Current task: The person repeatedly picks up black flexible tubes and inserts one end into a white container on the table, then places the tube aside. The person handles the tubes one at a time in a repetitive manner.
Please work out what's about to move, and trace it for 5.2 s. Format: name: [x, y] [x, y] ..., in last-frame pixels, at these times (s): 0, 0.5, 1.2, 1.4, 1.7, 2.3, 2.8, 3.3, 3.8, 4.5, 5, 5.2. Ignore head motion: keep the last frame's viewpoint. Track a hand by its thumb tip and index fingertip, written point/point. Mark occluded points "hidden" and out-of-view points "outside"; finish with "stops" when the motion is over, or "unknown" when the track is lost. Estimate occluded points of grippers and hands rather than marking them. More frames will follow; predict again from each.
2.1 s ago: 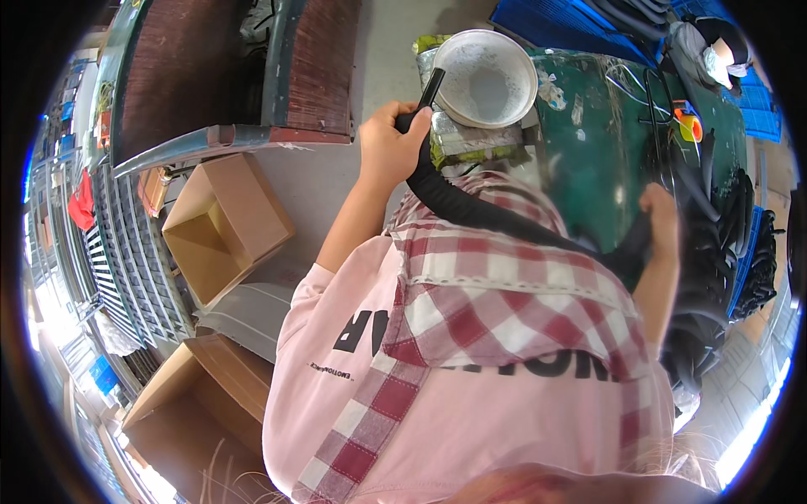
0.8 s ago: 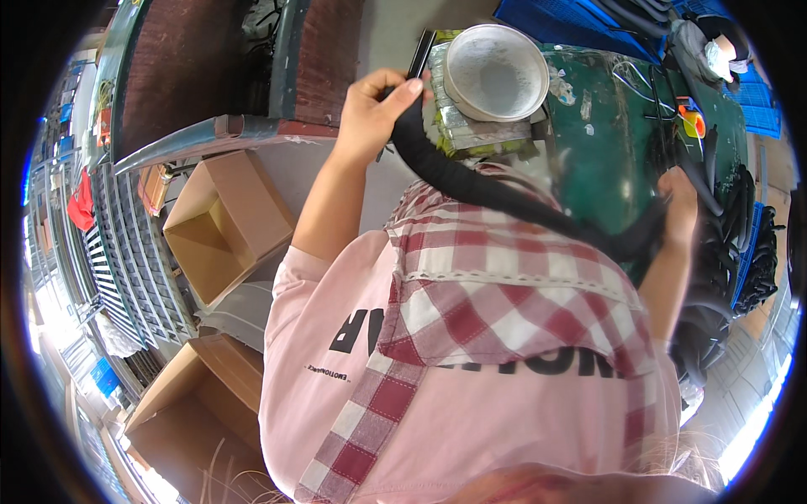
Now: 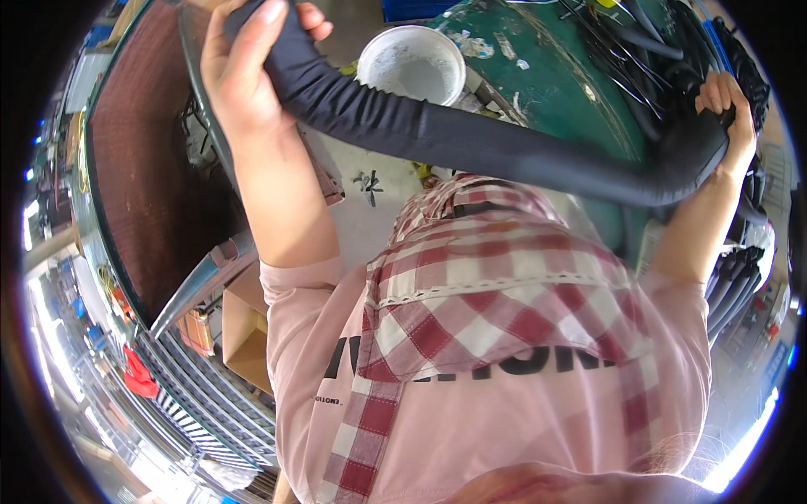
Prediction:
foam-covered bent black tube: [504, 151] [636, 160] [740, 236] [745, 263] hidden hidden hidden hidden hidden hidden hidden hidden
black foam sleeve: hidden hidden hidden hidden hidden [705, 291] [734, 197] [627, 83] [475, 5] [426, 1] [371, 30] [338, 52]
bent black metal tube: hidden hidden hidden hidden hidden hidden hidden hidden hidden [603, 83] [596, 105] [589, 113]
left hand: [263, 9]/[265, 8] outside [669, 80]/[674, 75] [655, 73]/[659, 69] [635, 67]/[639, 63] [638, 80]/[641, 78] [570, 72]/[570, 67] [544, 135]/[537, 91] [485, 70]/[478, 69] [462, 60]/[456, 68] [401, 73]/[405, 81] [380, 101]/[382, 112]
right hand: [729, 83]/[721, 93] [730, 187]/[716, 180] [733, 319]/[728, 315] [748, 290]/[748, 284] [749, 263]/[749, 262] [698, 293]/[709, 304] [719, 170]/[730, 157] [604, 105]/[602, 93] [587, 106]/[585, 83] [614, 104]/[613, 100] [607, 125]/[610, 114] [597, 136]/[602, 130]

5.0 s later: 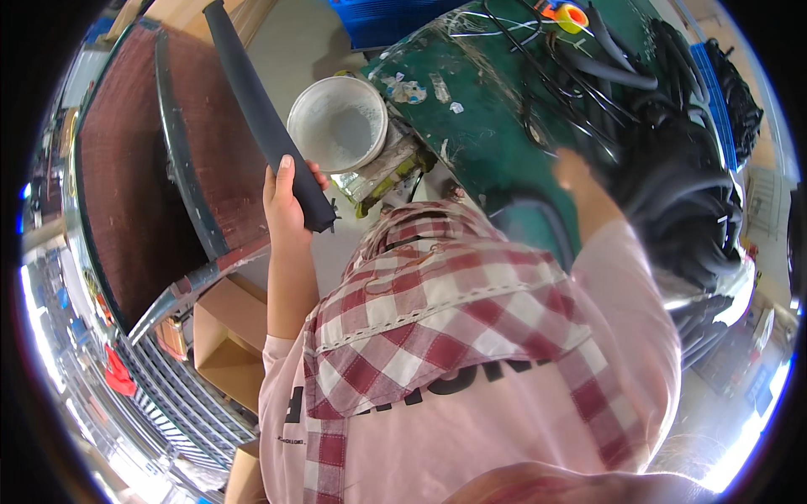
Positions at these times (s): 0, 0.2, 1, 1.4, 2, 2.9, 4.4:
black foam sleeve: [262, 116] [237, 141] [214, 207] [208, 230] [205, 164] [194, 128] [253, 165]
bent black metal tube: [545, 145] [536, 154] [405, 84] [406, 87] [474, 116] [501, 163] [417, 246]
left hand: [286, 158]/[297, 160] [270, 186]/[279, 189] [248, 228]/[260, 227] [243, 250]/[255, 243] [252, 185]/[262, 175] [198, 131]/[223, 123] [266, 213]/[277, 208]
right hand: [555, 167]/[560, 154] [541, 179]/[550, 171] [439, 34]/[422, 47] [462, 39]/[442, 52] [559, 72]/[536, 85] [651, 49]/[620, 90] [515, 130]/[509, 167]

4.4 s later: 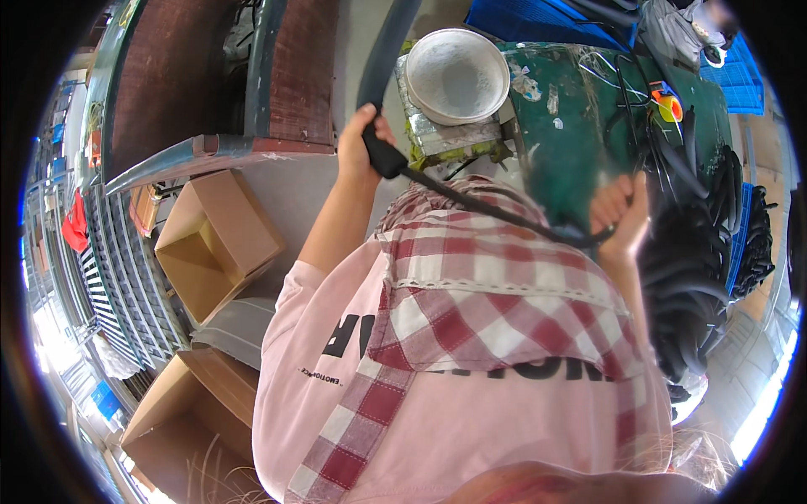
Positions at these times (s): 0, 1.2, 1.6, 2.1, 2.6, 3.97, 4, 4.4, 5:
black foam sleeve: [385, 57] [372, 126] [343, 179] [423, 191] [418, 214] [452, 185] [448, 180] [456, 222] [498, 202]
bent black metal tube: [511, 218] [550, 237] [500, 227] [545, 227] [493, 223] [495, 205] [488, 200] [490, 235] [522, 213]
left hand: [369, 108]/[379, 111] [395, 143]/[394, 133] [341, 155]/[343, 159] [393, 80]/[390, 65] [368, 140]/[366, 140] [376, 77]/[373, 70] [373, 63]/[367, 59] [390, 121]/[383, 118] [419, 113]/[414, 103]
right hand: [642, 171]/[628, 195] [678, 154]/[666, 178] [633, 168]/[609, 194] [709, 142]/[695, 174] [634, 165]/[614, 189] [666, 154]/[649, 176] [670, 149]/[653, 171] [659, 199]/[640, 220] [676, 148]/[667, 183]

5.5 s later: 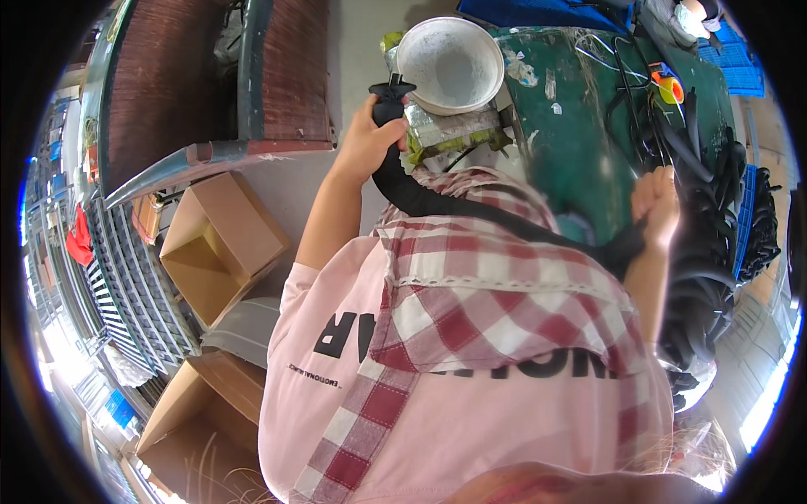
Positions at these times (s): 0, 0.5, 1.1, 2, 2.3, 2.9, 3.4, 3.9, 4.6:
black foam sleeve: [492, 214] [515, 192] [498, 218] [503, 209] [509, 218] [508, 224] [508, 215] [521, 185] [479, 129]
bent black metal tube: [511, 222] [528, 197] [504, 222] [509, 212] [509, 218] [508, 224] [508, 215] [521, 185] [479, 129]
left hand: [405, 123]/[404, 106] [418, 69]/[410, 55] [410, 138]/[408, 131] [414, 103]/[401, 87] [418, 109]/[412, 82] [424, 112]/[404, 113] [418, 89]/[420, 83] [434, 35]/[434, 25] outside
right hand: [671, 166]/[659, 193] [662, 133]/[656, 157] [627, 181]/[623, 199] [640, 185]/[635, 200] [640, 190]/[636, 204] [644, 197]/[639, 213] [646, 199]/[640, 213] [667, 178]/[660, 192] [609, 183]/[594, 183]

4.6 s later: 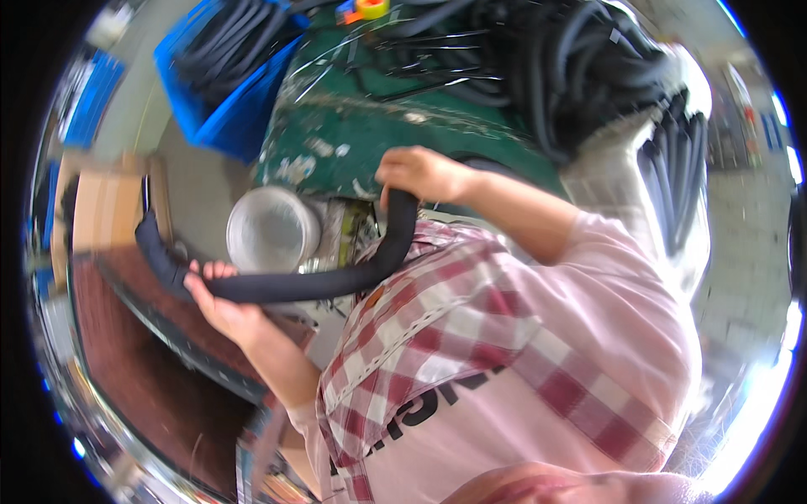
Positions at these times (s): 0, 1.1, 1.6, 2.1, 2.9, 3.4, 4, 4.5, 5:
black foam sleeve: hidden hidden hidden hidden [657, 148] [464, 98] [263, 248] [248, 261] [205, 254]
bent black metal tube: hidden hidden hidden hidden hidden hidden [394, 106] [401, 136] [389, 107]
left hand: [191, 279]/[197, 259] [350, 104]/[357, 98] [333, 150]/[337, 141] [287, 246]/[288, 239] [308, 199]/[311, 193] [358, 148]/[380, 147] [294, 257]/[297, 252] [278, 276]/[286, 268] [212, 265]/[227, 250]
right hand: [383, 173]/[382, 184] [643, 126]/[652, 119] [645, 151]/[650, 144] [607, 127]/[618, 117] [644, 151]/[650, 149] [409, 175]/[397, 163] [398, 115]/[394, 103] [409, 138]/[410, 130] [414, 14]/[428, 35]

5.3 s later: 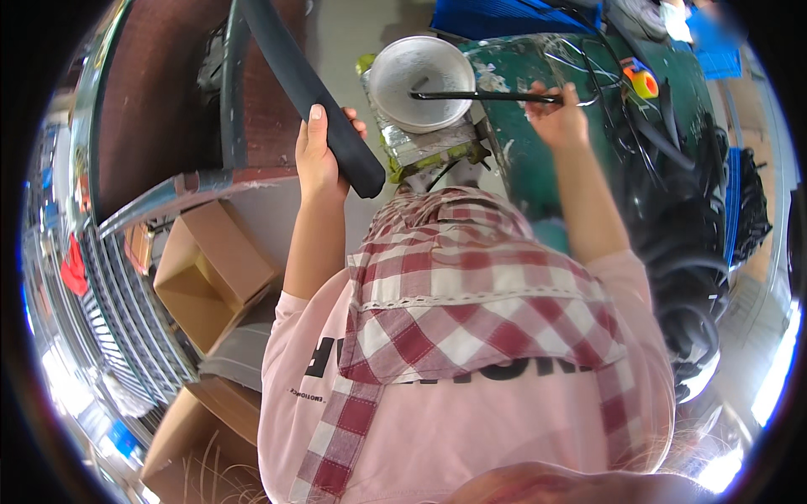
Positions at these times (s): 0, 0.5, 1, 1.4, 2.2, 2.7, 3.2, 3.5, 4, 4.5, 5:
black foam sleeve: [300, 82] [349, 116] [416, 68] [310, 33] [456, 8] [370, 30] [389, 20] [404, 39] [393, 42] [396, 33] [368, 51]
bent black metal tube: [504, 96] [510, 95] [536, 146] [573, 145] [611, 187] [620, 181] [618, 193] [624, 204] [613, 194] [610, 186] [550, 167]
left hand: [317, 106]/[333, 109] [388, 169]/[387, 157] [433, 129]/[434, 125] [333, 44]/[355, 40] [476, 34]/[460, 27] [379, 39]/[394, 54] [405, 24]/[416, 36] [436, 59]/[433, 66] [415, 58]/[422, 67] [429, 48]/[432, 55] [384, 94]/[398, 84]
right hand: [568, 87]/[554, 94] [579, 98]/[560, 95] [605, 163]/[592, 160] [688, 142]/[669, 149] [745, 157]/[720, 169] [754, 179]/[719, 177] [757, 191]/[728, 189] [765, 218]/[731, 206] [767, 204]/[733, 196] [765, 198]/[730, 189] [687, 143]/[658, 124]

